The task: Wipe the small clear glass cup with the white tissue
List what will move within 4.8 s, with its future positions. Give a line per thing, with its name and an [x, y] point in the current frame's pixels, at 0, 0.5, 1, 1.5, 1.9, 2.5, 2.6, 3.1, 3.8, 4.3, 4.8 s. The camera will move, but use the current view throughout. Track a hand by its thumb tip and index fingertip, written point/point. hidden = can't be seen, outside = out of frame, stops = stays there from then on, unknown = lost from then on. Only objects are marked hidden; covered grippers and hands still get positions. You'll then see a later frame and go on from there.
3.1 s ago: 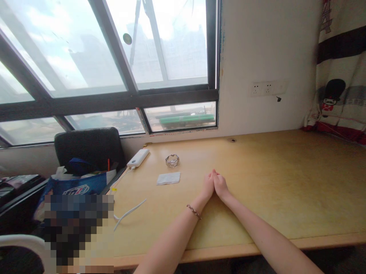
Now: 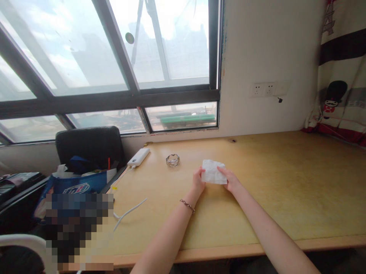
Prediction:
white tissue: [214, 172] [220, 169] [215, 171] [220, 172] [218, 172] [217, 177] [217, 178] [217, 183] stops
small clear glass cup: [172, 161] [172, 161] [175, 161] [212, 163] [216, 167] [214, 170] [214, 170] [212, 172] stops
left hand: [204, 169]/[207, 169] [191, 162]/[190, 161] [178, 166]/[179, 163] [213, 175]/[217, 172] [211, 178]/[219, 172] [216, 178]/[212, 162] [213, 172]/[211, 163] [203, 164]/[212, 168] [208, 166]/[214, 170] stops
right hand: [217, 168]/[215, 167] [223, 167]/[224, 165] [223, 164]/[219, 166] [221, 165]/[218, 166] [218, 169]/[216, 170] [219, 169]/[218, 173] [219, 169]/[218, 173] [217, 171]/[216, 174] [220, 168]/[219, 171] [218, 172]/[216, 174] [218, 170]/[217, 174]

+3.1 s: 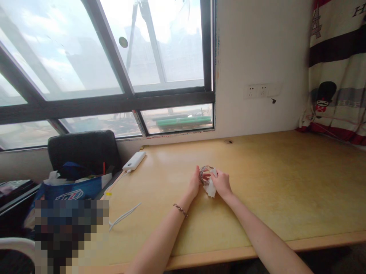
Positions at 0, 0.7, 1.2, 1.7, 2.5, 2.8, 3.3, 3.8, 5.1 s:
white tissue: [212, 186] [214, 183] [212, 184] [213, 184] [212, 181] [214, 181] [212, 188] [214, 181] [213, 178]
left hand: [198, 166]/[208, 170] [203, 168]/[210, 172] [203, 169]/[210, 172] [203, 169]/[211, 172] [206, 171]/[210, 172] [211, 176]/[213, 170] [206, 172]/[211, 175] [212, 179]/[213, 170] [202, 170]/[209, 171]
right hand: [213, 173]/[212, 176] [216, 170]/[215, 173] [214, 174]/[213, 176] [214, 172]/[213, 176] [215, 171]/[214, 174] [217, 170]/[215, 173] [212, 174]/[211, 175] [217, 173]/[215, 175] [217, 165]/[214, 175]

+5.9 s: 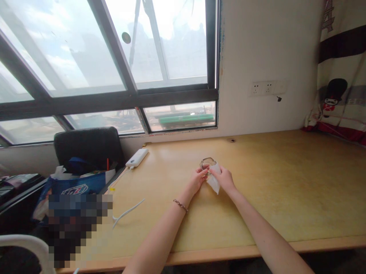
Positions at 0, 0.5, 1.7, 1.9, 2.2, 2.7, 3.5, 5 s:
white tissue: [214, 179] [214, 180] [214, 184] [217, 187] [221, 189] [219, 183] [219, 171] [202, 171]
small clear glass cup: [208, 167] [204, 171] [208, 171] [205, 175] [208, 180] [212, 187] [221, 165] [210, 170]
left hand: [208, 170]/[209, 166] [199, 164]/[205, 172] [205, 170]/[209, 171] [200, 169]/[202, 177] [205, 171]/[209, 181] unknown
right hand: [211, 170]/[213, 169] [212, 169]/[208, 173] [214, 170]/[215, 177] [209, 173]/[209, 179] [212, 178]/[214, 181] [211, 178]/[214, 179] [223, 164]/[221, 164] [216, 169]/[215, 169]

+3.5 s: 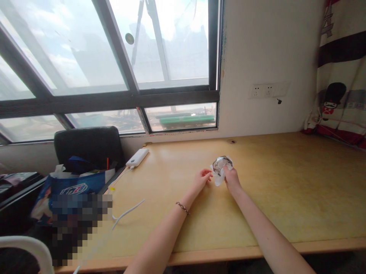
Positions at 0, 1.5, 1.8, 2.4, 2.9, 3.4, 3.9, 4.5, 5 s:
white tissue: [220, 172] [203, 172] [206, 170] [211, 167] [214, 166] [211, 166] [207, 169] [217, 170] [214, 169]
small clear glass cup: [222, 166] [210, 171] [215, 171] [219, 164] [213, 177] [211, 170] [210, 166] [214, 180] [210, 171]
left hand: [213, 173]/[213, 173] [205, 173]/[205, 166] [209, 175]/[211, 172] [224, 184]/[213, 167] [204, 167]/[215, 168] [204, 165]/[213, 165] [200, 166]/[212, 162] [202, 165]/[216, 170] [201, 166]/[213, 167]
right hand: [223, 165]/[221, 165] [217, 170]/[215, 170] [222, 167]/[221, 166] [227, 164]/[226, 163] [219, 167]/[217, 167] [219, 169]/[218, 164] [217, 166]/[214, 166] [219, 167]/[214, 170] [211, 174]/[210, 165]

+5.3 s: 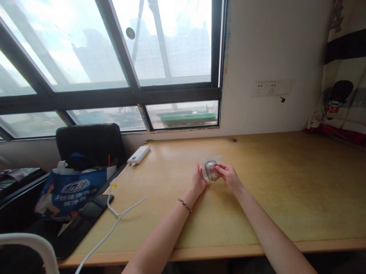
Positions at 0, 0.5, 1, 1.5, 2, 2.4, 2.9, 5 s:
white tissue: [209, 165] [220, 165] [221, 161] [207, 158] [217, 161] [217, 167] [215, 166] [230, 168]
small clear glass cup: [212, 170] [220, 172] [218, 167] [217, 163] [218, 174] [218, 176] [219, 170] hidden
left hand: [200, 163]/[211, 164] [215, 173]/[220, 166] [222, 179]/[221, 166] [214, 174]/[213, 162] [208, 168]/[218, 164] [214, 169]/[215, 166] [212, 167]/[215, 168] [226, 187]/[234, 176]

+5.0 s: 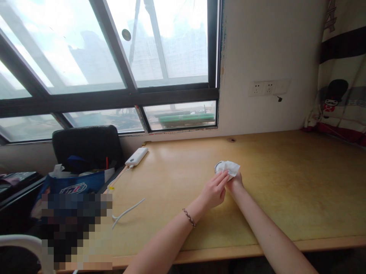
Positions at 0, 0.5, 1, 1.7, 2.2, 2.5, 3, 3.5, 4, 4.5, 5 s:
white tissue: [228, 169] [221, 165] [213, 171] [218, 166] [216, 172] [218, 175] [206, 165] [212, 163] [218, 169] [210, 160] [213, 165]
small clear glass cup: hidden [221, 177] [221, 172] [224, 171] [226, 170] [227, 170] [206, 165] [212, 163] [217, 160] [219, 165] [219, 174]
left hand: [224, 188]/[232, 177] [217, 176]/[223, 169] [211, 174]/[218, 171] [212, 174]/[217, 169] [217, 176]/[222, 171] [220, 178]/[224, 174] [215, 172]/[206, 161] [209, 169]/[211, 165] [215, 171]/[220, 168] [221, 179]/[215, 165] [205, 166]/[215, 165]

